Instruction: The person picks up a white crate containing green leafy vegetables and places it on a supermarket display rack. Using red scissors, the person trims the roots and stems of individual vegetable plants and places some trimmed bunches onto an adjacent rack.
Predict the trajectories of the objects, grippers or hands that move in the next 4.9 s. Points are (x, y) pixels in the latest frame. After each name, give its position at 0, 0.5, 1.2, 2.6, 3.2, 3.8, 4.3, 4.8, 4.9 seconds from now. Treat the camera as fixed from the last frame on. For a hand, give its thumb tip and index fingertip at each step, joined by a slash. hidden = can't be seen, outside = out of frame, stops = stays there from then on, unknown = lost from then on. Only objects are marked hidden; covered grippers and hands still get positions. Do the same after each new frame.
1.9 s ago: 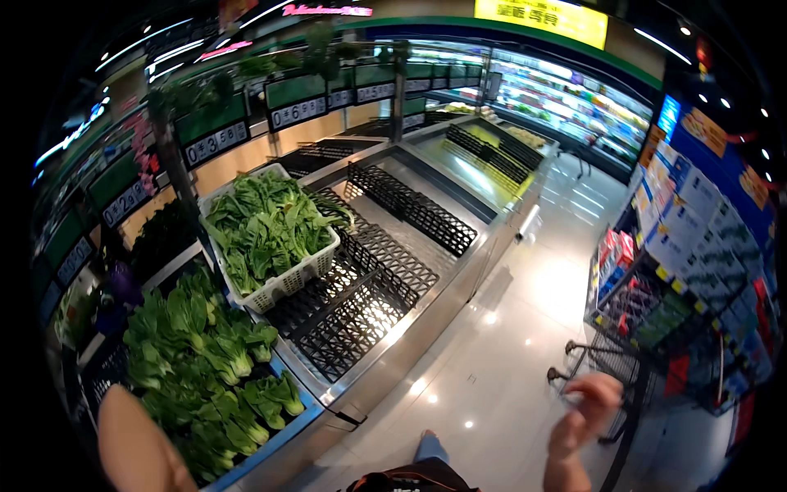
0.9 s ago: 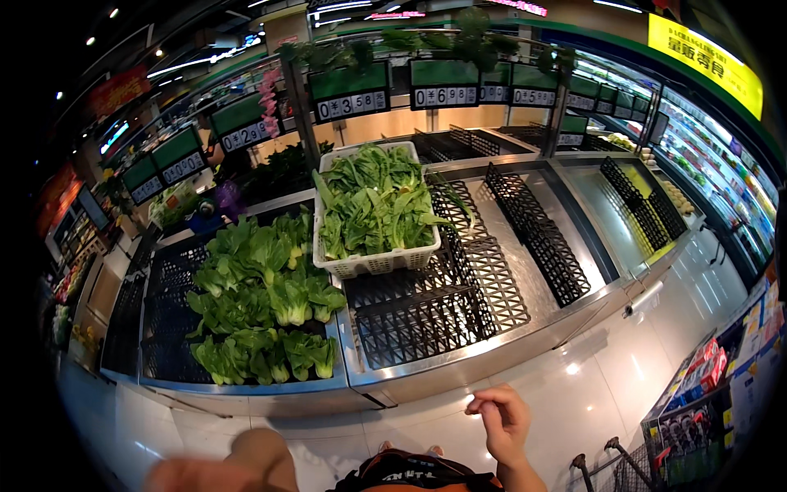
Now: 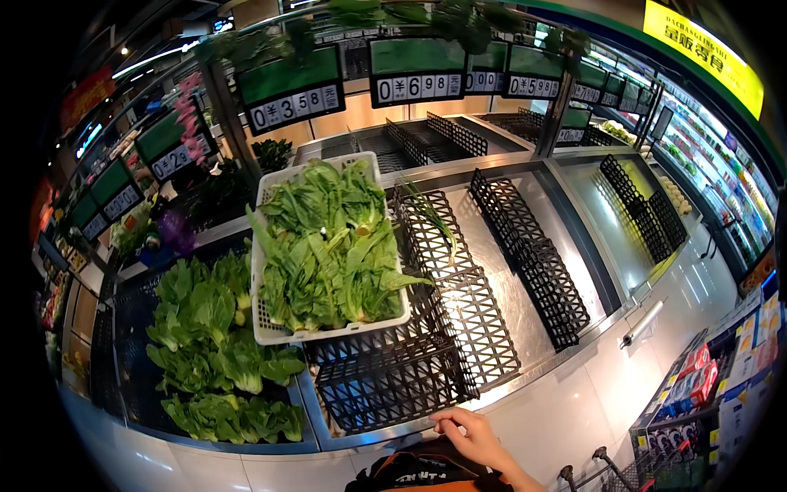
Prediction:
white plastic crate of leafy greens: (327, 247) (327, 247) (323, 246) (523, 248) (519, 270) (529, 276) (524, 273) (491, 289) (496, 290)
left hand: (359, 423)/(368, 429) (358, 482)/(372, 483) (284, 328)/(289, 336) (470, 318)/(469, 315) (485, 355)/(489, 353) (486, 359)/(487, 357) (479, 359)/(474, 350) (490, 391)/(493, 388) (489, 395)/(495, 391)
right hand: (444, 421)/(435, 416) (438, 352)/(432, 343) (386, 287)/(386, 273) (579, 319)/(580, 303) (575, 335)/(577, 327) (574, 340)/(577, 328) (576, 339)/(578, 327) (576, 321)/(574, 313) (577, 324)/(574, 315)

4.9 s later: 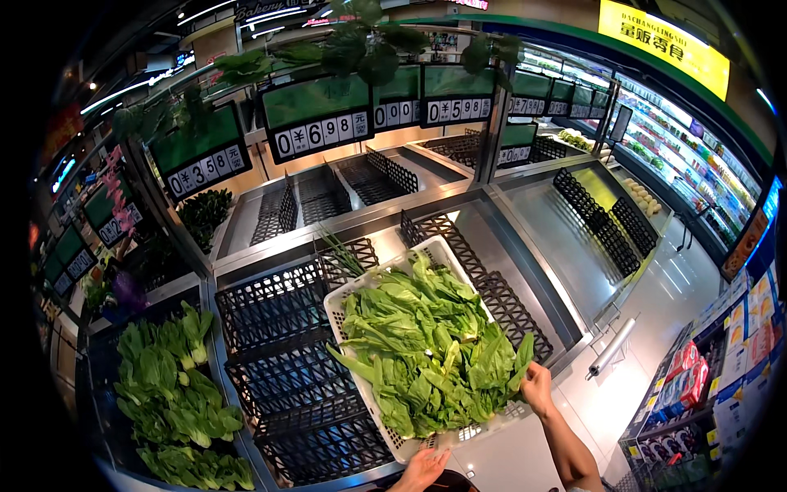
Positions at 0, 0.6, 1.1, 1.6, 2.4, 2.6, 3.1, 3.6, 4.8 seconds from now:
left hand: (430, 449)/(438, 445) (440, 460)/(448, 457) (379, 471)/(402, 469) (360, 489)/(376, 486) outside outside outside outside (363, 478)/(372, 470)
right hand: (519, 377)/(515, 367) (529, 393)/(525, 382) outside/(467, 491) outside outside outside outside outside (417, 480)/(410, 468)

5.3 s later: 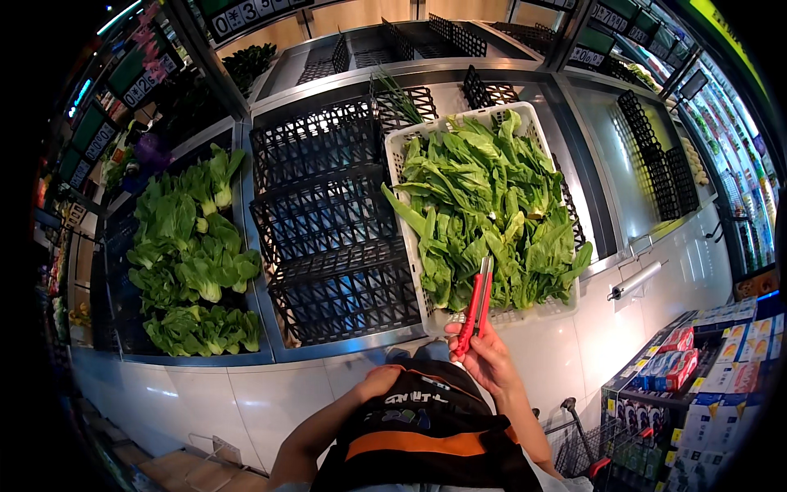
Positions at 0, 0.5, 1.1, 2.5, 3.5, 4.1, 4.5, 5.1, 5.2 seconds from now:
red utility knife: (476, 307) (485, 304) (477, 318) (488, 312) (531, 269) (552, 230) (550, 207) (526, 233) (520, 232)
bunch of long green lettuce leaves: hidden hidden hidden hidden (488, 165) (490, 166) (505, 170) (473, 195) (471, 196)
left hand: (399, 376)/(405, 371) (402, 375)/(405, 370) (425, 373)/(429, 367) (455, 388)/(458, 388) (481, 210)/(498, 197) (482, 192)/(508, 159) (496, 210)/(536, 171) (476, 254)/(465, 235) (481, 244)/(475, 230)
right hand: (478, 336)/(465, 313) (494, 329)/(473, 320) (485, 339)/(472, 336) (482, 332)/(477, 322) (528, 286)/(520, 283) (548, 249)/(543, 241) (533, 217)/(538, 213) (512, 239)/(512, 237) (508, 240)/(507, 240)

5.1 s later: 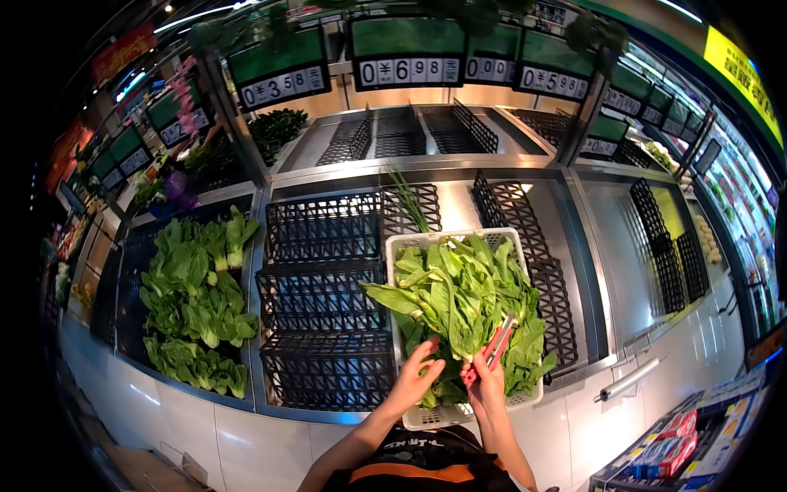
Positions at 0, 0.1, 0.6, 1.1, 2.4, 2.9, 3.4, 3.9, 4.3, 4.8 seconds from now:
red utility knife: (494, 348) (489, 347) (481, 346) (463, 357) (443, 358) (460, 351) (476, 343) (461, 340) (472, 342) (477, 344)
bunch of long green lettuce leaves: (449, 307) (446, 308) (415, 312) (404, 313) (404, 311) (404, 311) (415, 318) (408, 315) (416, 313) (414, 318)
left hand: (441, 363)/(436, 344) (445, 356)/(446, 340) (436, 347)/(435, 327) (425, 341)/(424, 327) (404, 338)/(414, 330) (412, 337)/(408, 326) (401, 329)/(417, 321) (405, 337)/(410, 324) (396, 334)/(410, 321) (403, 341)/(405, 329)
right hand: (479, 353)/(481, 351) (474, 354)/(476, 352) (451, 361)/(469, 353) (444, 360)/(456, 353) (426, 363)/(442, 357) (439, 358)/(452, 354) (447, 357)/(456, 352) (437, 350)/(452, 346) (439, 353)/(453, 351) (449, 348)/(461, 353)

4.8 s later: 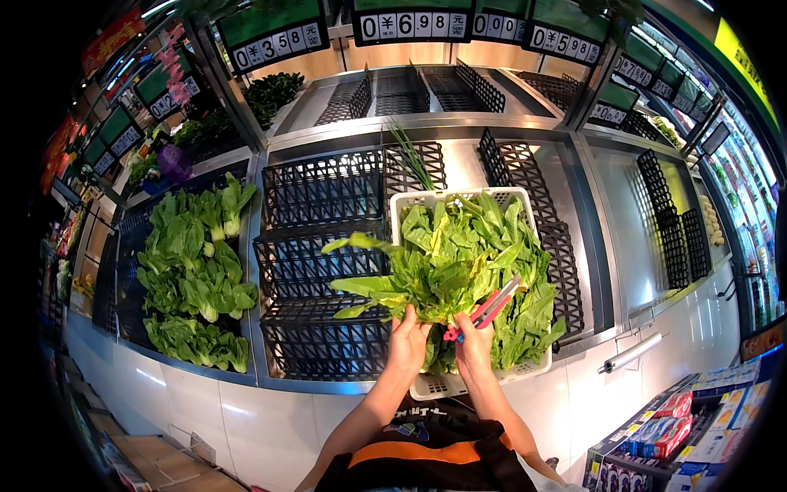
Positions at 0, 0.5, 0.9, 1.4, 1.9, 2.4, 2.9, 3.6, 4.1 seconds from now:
red utility knife: (487, 309) (478, 296) (480, 298) (473, 307) (482, 302) (460, 313) (455, 315) (464, 318) (589, 314)
bunch of long green lettuce leaves: (421, 282) (418, 283) (421, 283) (421, 285) (421, 279) (404, 282) (406, 281) (423, 279) (595, 261)
left hand: (409, 306)/(411, 293) (410, 311)/(418, 307) (402, 317)/(409, 298) (411, 315)/(421, 299) (410, 309)/(416, 294) (426, 319)/(409, 296) (429, 323)/(417, 299) (438, 330)/(432, 306) (454, 342)/(459, 330)
right hand: (457, 313)/(470, 319) (450, 313)/(467, 297) (453, 311)/(470, 299) (448, 316)/(467, 314) (450, 310)/(468, 303) (437, 318)/(456, 309) (437, 328)/(447, 306) (441, 329)/(460, 299) (584, 298)/(590, 288)

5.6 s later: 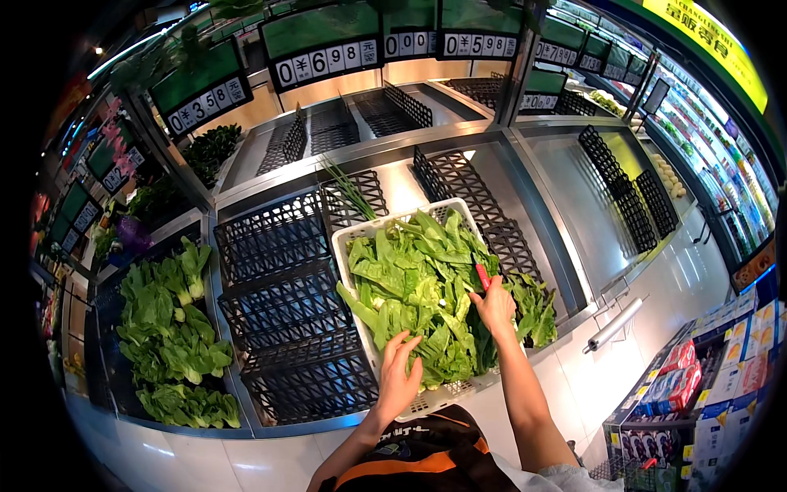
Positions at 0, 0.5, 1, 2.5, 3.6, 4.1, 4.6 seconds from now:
red utility knife: (484, 279) (497, 270) (468, 314) (459, 332) (443, 274) (432, 341) (441, 337)
head of leafy green lettuce: (456, 250) (458, 249) (411, 279) (396, 302) (381, 333) (387, 329) (389, 332)
left hand: (418, 359)/(419, 338) (396, 359)/(399, 341) (423, 321)/(442, 316) (382, 349)/(396, 332) (357, 345)/(388, 337) (369, 347)/(392, 340) (362, 354)/(389, 334)
right hand: (473, 296)/(493, 285) (484, 283)/(499, 278) (459, 320)/(473, 311) (438, 350)/(455, 328) (424, 287)/(432, 276) (410, 351)/(423, 344) (414, 350)/(432, 340)

